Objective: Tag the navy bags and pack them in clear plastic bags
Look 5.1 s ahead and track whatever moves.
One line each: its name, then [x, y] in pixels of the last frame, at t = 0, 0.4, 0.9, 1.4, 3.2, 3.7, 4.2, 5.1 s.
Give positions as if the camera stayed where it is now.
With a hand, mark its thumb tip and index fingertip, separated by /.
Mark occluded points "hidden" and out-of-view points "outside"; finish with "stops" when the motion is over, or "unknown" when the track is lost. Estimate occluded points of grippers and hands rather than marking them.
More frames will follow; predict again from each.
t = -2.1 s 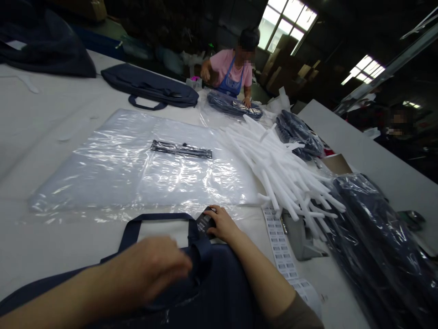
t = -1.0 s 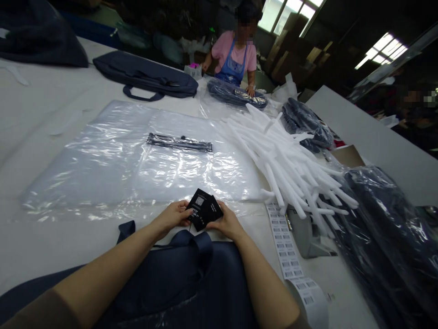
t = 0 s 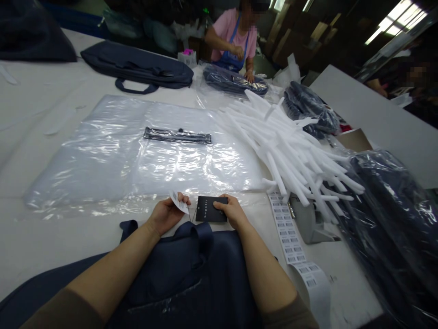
navy bag with handles: [164, 281] [164, 281] [164, 281] [164, 281] hidden outside [151, 269] outside
black and white hang tags: [205, 208] [204, 212] [204, 205] [211, 198] [221, 214] hidden hidden hidden
left hand: [180, 199]/[179, 201] [182, 200]/[181, 202] [184, 199]/[182, 201] [207, 189]/[206, 193] unknown
right hand: [214, 204]/[218, 202] [218, 208]/[214, 205] [217, 200]/[219, 207] [217, 193]/[215, 200] [228, 215]/[227, 215] unknown

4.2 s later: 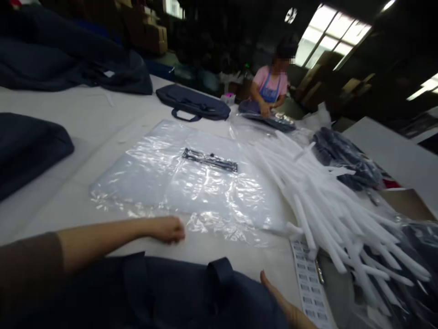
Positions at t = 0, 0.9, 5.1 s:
navy bag with handles: [164, 294] outside hidden
left hand: [186, 248]/[183, 249] outside unknown
right hand: [258, 271]/[242, 294] outside unknown

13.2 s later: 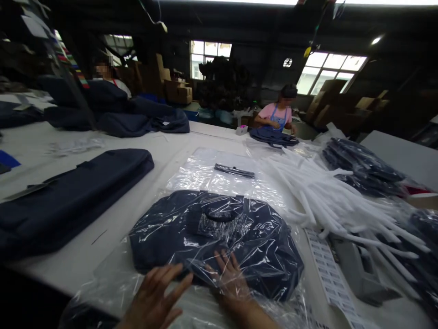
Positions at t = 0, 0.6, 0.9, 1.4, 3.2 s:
navy bag with handles: [216, 239] [209, 238] [201, 236] [206, 236] [211, 241]
clear plastic bag: [209, 251] [207, 255] [199, 252] [208, 254] [204, 260]
left hand: [169, 293]/[187, 277] [197, 319]/[200, 308] [221, 287]/[232, 258] [207, 307]/[227, 286] [96, 241]/[103, 243]
right hand: [213, 289]/[205, 269] [210, 287]/[204, 268] [240, 299]/[245, 278] outside [347, 328]/[339, 314]

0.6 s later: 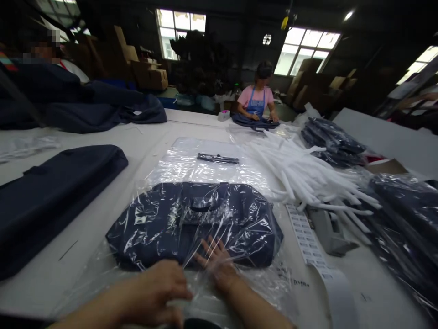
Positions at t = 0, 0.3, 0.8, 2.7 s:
navy bag with handles: [197, 225] [187, 225] [192, 224] [198, 229]
left hand: [185, 304]/[189, 293] [211, 268]/[220, 240] [200, 287]/[217, 266] [63, 251]/[75, 251]
right hand: [201, 269]/[194, 254] [231, 274]/[233, 255] [316, 313]/[314, 308] [319, 279]/[313, 268]

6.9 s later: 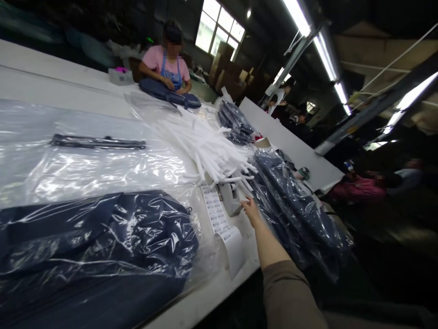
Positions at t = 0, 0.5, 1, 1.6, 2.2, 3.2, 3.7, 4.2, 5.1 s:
navy bag with handles: [89, 256] [89, 256] [45, 294] [20, 290] [25, 306] [41, 242] [0, 306] outside [87, 282]
clear plastic bag: hidden hidden [83, 278] [62, 275] [58, 292] [69, 230] [24, 292] outside [93, 282]
piece of clear tape: [243, 198] [248, 211] [203, 211] outside hidden hidden hidden hidden hidden
right hand: [242, 201]/[245, 198] [249, 204]/[248, 212] [197, 213]/[203, 216] outside outside unknown

